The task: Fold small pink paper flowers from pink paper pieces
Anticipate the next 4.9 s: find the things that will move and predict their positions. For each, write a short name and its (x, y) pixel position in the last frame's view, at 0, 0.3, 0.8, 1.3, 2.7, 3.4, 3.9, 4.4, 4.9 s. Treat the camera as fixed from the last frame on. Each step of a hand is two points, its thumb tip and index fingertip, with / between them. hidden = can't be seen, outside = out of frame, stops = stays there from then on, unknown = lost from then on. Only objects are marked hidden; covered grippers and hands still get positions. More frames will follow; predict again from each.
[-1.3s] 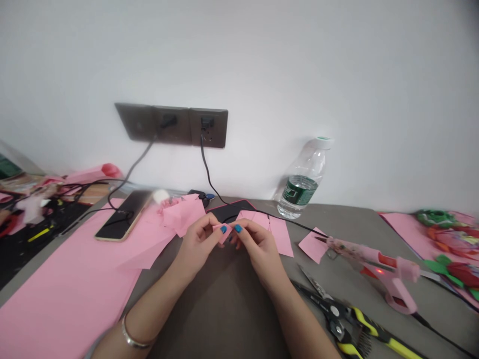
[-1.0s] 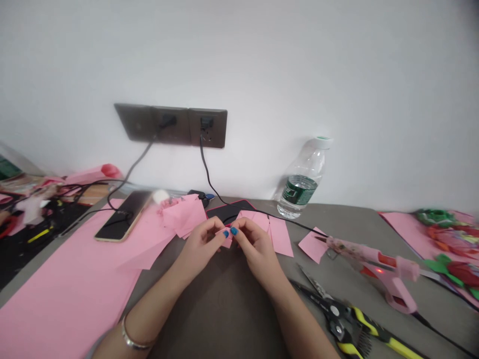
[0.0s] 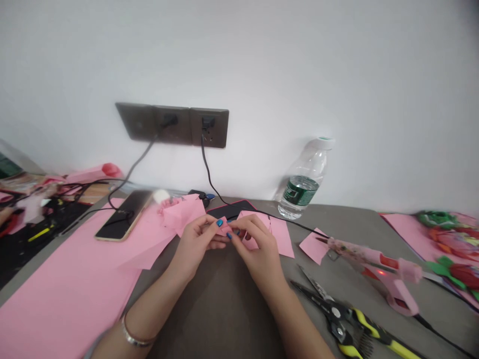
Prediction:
left hand: (226, 220)/(223, 228) (227, 222)/(222, 228) (228, 223)/(224, 228) (229, 224)/(225, 228) (229, 229)/(225, 220) (236, 232)/(238, 234) (234, 230)/(238, 233) (237, 232)/(242, 229) (238, 232)/(244, 233)
right hand: (232, 231)/(226, 230) (234, 232)/(228, 236) (235, 231)/(229, 237) (236, 234)/(229, 239) (235, 230)/(234, 235) (240, 227)/(235, 230) (238, 229)/(232, 230) (234, 229)/(233, 229) (237, 231)/(236, 233)

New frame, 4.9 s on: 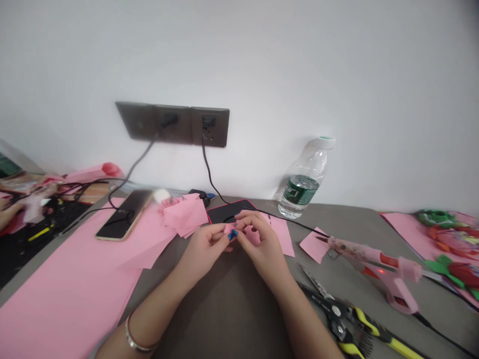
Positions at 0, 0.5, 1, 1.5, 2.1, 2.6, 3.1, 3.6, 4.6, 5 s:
left hand: (239, 232)/(244, 232) (235, 230)/(243, 230) (232, 228)/(241, 226) (232, 227)/(232, 232) (235, 231)/(230, 237) (230, 229)/(229, 233) (229, 225)/(230, 224) (232, 228)/(227, 229) (227, 223)/(225, 224) (227, 223)/(225, 224)
right hand: (238, 231)/(236, 232) (238, 231)/(234, 234) (239, 231)/(231, 235) (235, 227)/(237, 230) (234, 228)/(234, 234) (235, 228)/(235, 230) (242, 231)/(236, 238) (242, 228)/(232, 234) (231, 234)/(227, 230) (235, 232)/(229, 234)

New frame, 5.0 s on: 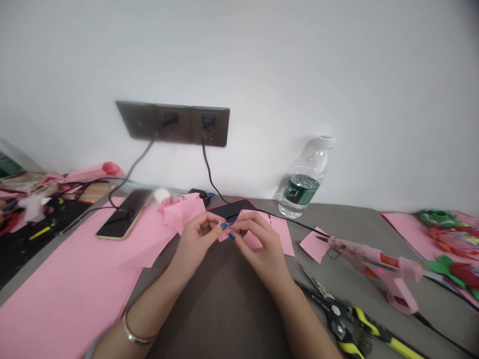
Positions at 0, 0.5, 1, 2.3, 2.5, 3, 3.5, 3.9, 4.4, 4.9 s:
small folded pink paper: (225, 232) (229, 234) (227, 233) (228, 232) (228, 233) (229, 238) (233, 238) (227, 228) stops
left hand: (227, 222)/(225, 224) (231, 226)/(230, 228) (228, 225)/(228, 227) (233, 230)/(228, 230) (233, 232)/(229, 231) (233, 230)/(230, 230) (236, 234)/(232, 238) (230, 224)/(227, 226) (228, 221)/(225, 225) (225, 223)/(225, 225)
right hand: (235, 231)/(229, 233) (239, 229)/(239, 235) (236, 232)/(235, 238) (233, 228)/(232, 232) (232, 228)/(236, 237) (232, 229)/(236, 238) (240, 224)/(240, 230) (236, 230)/(233, 233) (233, 232)/(228, 229) (236, 233)/(234, 235)

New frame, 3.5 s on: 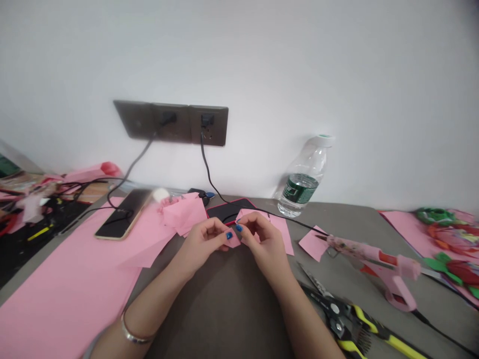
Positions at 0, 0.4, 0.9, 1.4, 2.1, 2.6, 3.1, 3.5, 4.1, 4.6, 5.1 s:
small folded pink paper: (233, 237) (226, 228) (224, 229) (224, 228) (225, 227) (224, 225) (226, 227) (225, 228) (224, 230) (227, 227) (228, 226)
left hand: (235, 233)/(231, 237) (230, 224)/(227, 226) (227, 220)/(224, 225) (224, 222)/(224, 225) (225, 222)/(224, 222) (228, 226)/(223, 222) (229, 229)/(225, 225) (230, 231)/(225, 227) (232, 232)/(227, 227) (232, 230)/(230, 228) (235, 230)/(233, 227)
right hand: (239, 224)/(239, 229) (235, 229)/(232, 232) (233, 231)/(227, 228) (235, 232)/(233, 235) (236, 232)/(229, 239) (239, 222)/(238, 230) (232, 227)/(232, 232) (231, 227)/(231, 233) (232, 227)/(233, 234) (237, 227)/(233, 228) (237, 229)/(234, 231)

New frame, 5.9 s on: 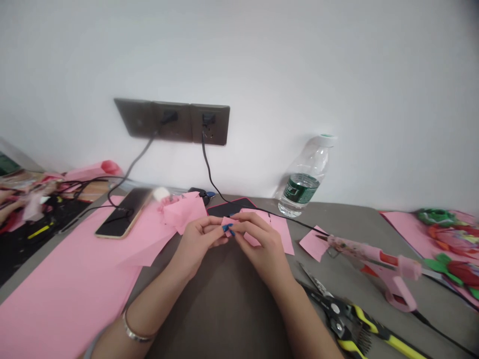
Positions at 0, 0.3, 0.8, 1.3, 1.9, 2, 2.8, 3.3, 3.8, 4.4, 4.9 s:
right hand: (236, 229)/(229, 234) (241, 226)/(235, 225) (233, 225)/(233, 230) (233, 226)/(233, 230) (237, 224)/(234, 231) (237, 223)/(235, 231) (236, 225)/(240, 229) (233, 227)/(237, 231) (232, 230)/(229, 221) (233, 229)/(232, 222) (235, 227)/(238, 229)

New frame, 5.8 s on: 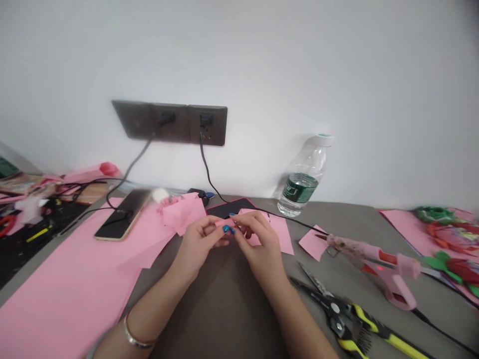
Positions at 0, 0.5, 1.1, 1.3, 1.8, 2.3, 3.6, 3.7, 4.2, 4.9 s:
left hand: (230, 224)/(230, 223) (230, 225)/(235, 221) (229, 223)/(234, 221) (230, 224)/(235, 224) (227, 222)/(234, 229) (226, 221)/(231, 225) (231, 227)/(232, 232) (231, 229)/(232, 236) (236, 231)/(234, 241) (225, 224)/(229, 242)
right hand: (236, 227)/(228, 219) (237, 225)/(228, 221) (238, 227)/(232, 231) (237, 227)/(233, 230) (238, 227)/(232, 233) (236, 232)/(227, 234) (237, 224)/(237, 225) (239, 225)/(236, 218) (240, 227)/(236, 233) (235, 231)/(226, 232)

